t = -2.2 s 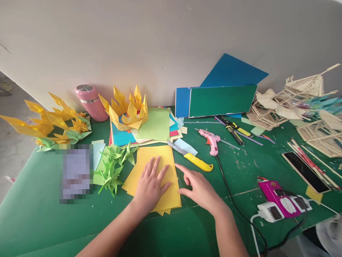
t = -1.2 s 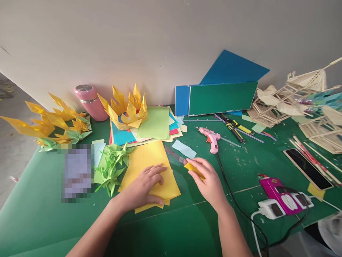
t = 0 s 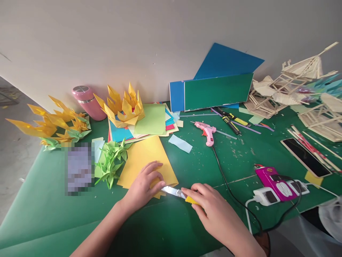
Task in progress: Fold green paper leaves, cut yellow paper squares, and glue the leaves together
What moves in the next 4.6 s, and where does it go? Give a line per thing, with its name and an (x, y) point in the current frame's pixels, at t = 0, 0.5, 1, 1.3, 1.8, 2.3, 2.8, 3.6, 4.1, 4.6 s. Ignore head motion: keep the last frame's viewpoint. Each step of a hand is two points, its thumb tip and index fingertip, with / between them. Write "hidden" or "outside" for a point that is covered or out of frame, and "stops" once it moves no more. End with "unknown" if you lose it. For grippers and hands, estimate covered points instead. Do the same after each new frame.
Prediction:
yellow utility knife: (190, 199) (188, 196) (190, 196) (191, 196) (192, 196) (190, 183) (180, 168) (179, 166) (173, 156) (167, 149)
folded yellow paper sheet: (152, 166) (152, 167) (152, 165) (153, 164) (153, 164) (153, 163) (153, 164) (154, 178) stops
left hand: (165, 181)/(162, 183) (163, 174)/(166, 165) (174, 179)/(166, 161) (171, 175)/(167, 159) (174, 173)/(166, 157) (170, 170)/(163, 154) (170, 171)/(160, 153) (159, 160)/(161, 150) (160, 161)/(161, 146) (160, 161)/(161, 147)
right hand: (196, 200)/(180, 191) (189, 196)/(178, 183) (187, 194)/(180, 182) (189, 193)/(182, 183) (191, 194)/(184, 184) (192, 185)/(184, 176) (182, 168)/(175, 162) (181, 168)/(174, 161) (174, 158)/(168, 152) (169, 150)/(163, 145)

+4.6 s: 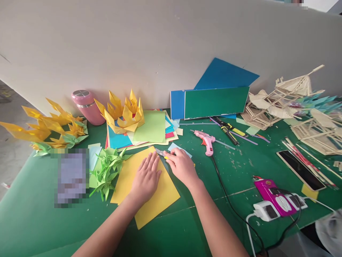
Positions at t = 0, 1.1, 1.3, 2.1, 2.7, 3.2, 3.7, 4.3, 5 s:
yellow utility knife: (168, 158) (183, 162) stops
folded yellow paper sheet: (151, 190) (156, 181) (158, 175) (140, 167) (140, 159) (149, 175) (157, 170) (159, 169) (147, 174)
yellow paper half sheet: hidden hidden (178, 195) (171, 137) (155, 123) (155, 131) (152, 123) stops
left hand: (159, 170)/(161, 155) (158, 165)/(159, 157) (154, 161)/(141, 144) (124, 174)/(124, 172) (120, 170)/(118, 171) (127, 177)/(128, 172) (131, 169)/(131, 164) (141, 172)/(143, 164) (145, 172)/(136, 160)
right hand: (168, 158)/(163, 153) (172, 173)/(172, 180) (181, 173)/(188, 179) (187, 133)/(184, 132) (170, 125)/(170, 117) (156, 141)/(151, 136) (163, 130)/(156, 126) (177, 162)/(182, 147) (160, 179)/(156, 163)

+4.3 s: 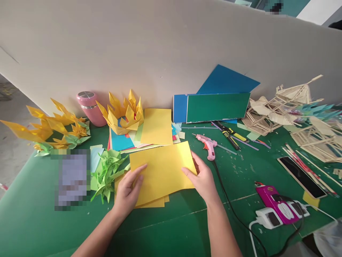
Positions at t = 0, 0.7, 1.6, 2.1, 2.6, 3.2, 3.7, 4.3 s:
folded yellow paper sheet: (162, 172) (151, 178) (159, 182) (161, 182) (160, 183) (161, 183) (160, 182) (157, 184)
left hand: (144, 175)/(147, 167) (148, 175)/(139, 163) (150, 176)/(145, 169) (150, 175)/(147, 171) (148, 174)/(145, 176) (149, 174)/(149, 174) stops
right hand: (181, 166)/(185, 150) (164, 183)/(160, 167) (157, 181)/(163, 165) (161, 177)/(166, 163) (161, 177)/(165, 163) (162, 176)/(169, 161) (161, 177)/(171, 158) (157, 183)/(149, 185)

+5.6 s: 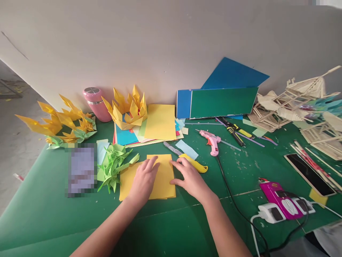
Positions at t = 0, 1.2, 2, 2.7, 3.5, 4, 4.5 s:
yellow utility knife: (189, 159) (183, 157) (206, 180) (200, 183) (191, 191) (194, 190) (188, 178)
left hand: (149, 171)/(160, 165) (169, 176)/(168, 167) (160, 163)/(164, 157) (167, 169)/(164, 157) (171, 173)/(164, 156) (173, 175)/(162, 152) (173, 175)/(163, 153)
right hand: (172, 181)/(167, 162) (186, 159)/(179, 151) (212, 184)/(193, 178) (203, 187)/(187, 180) (189, 191)/(183, 181) (193, 190)/(187, 181) (187, 178)/(181, 171)

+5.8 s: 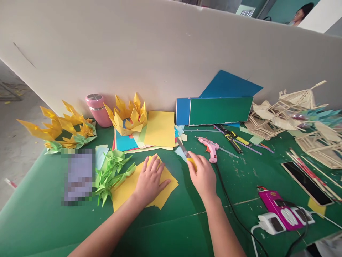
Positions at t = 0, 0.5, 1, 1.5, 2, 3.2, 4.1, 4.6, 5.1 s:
yellow utility knife: (191, 162) (183, 164) stops
pink hot glue gun: (210, 146) (210, 146) (210, 146) (209, 147) (208, 143) (180, 169) (175, 173) (176, 173) (182, 168)
green origami leaf: hidden hidden hidden (122, 166) (140, 161) (148, 166) stops
folded yellow paper sheet: (159, 183) (153, 187) (147, 196) stops
left hand: (171, 178)/(165, 166) (156, 181)/(154, 173) (124, 176)/(125, 172) (123, 168)/(125, 166) (136, 162)/(142, 158) (153, 170)/(147, 165) (153, 170)/(149, 164) stops
right hand: (189, 160)/(187, 154) (172, 161)/(165, 156) (181, 157)/(176, 153) (207, 154)/(207, 153) (204, 155)/(204, 152) (174, 179)/(174, 177) (170, 180)/(173, 183) (171, 179)/(176, 185) (177, 176)/(180, 178)

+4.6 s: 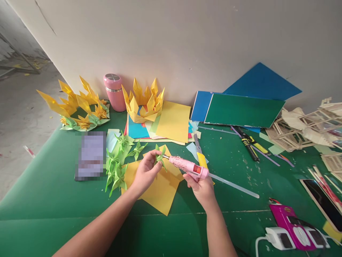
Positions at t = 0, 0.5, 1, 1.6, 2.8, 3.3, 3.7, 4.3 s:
pink hot glue gun: (189, 168) (196, 164) (215, 158) (217, 160) stops
green origami leaf: (160, 157) (162, 157) (162, 157) (163, 159) (165, 162) (166, 162) (166, 165) (166, 165)
left hand: (165, 162)/(161, 155) (166, 162)/(163, 156) (166, 161)/(162, 154) (167, 164)/(166, 157) (170, 165)/(166, 158) (170, 166)/(166, 159) (170, 167)/(170, 163) (168, 168)/(171, 166)
right hand: (183, 173)/(185, 179) (190, 171)/(190, 173) (216, 160)/(215, 166) (178, 169)/(184, 152) (173, 164)/(171, 163) (173, 163)/(171, 166) (174, 164)/(172, 168) (174, 165)/(173, 169)

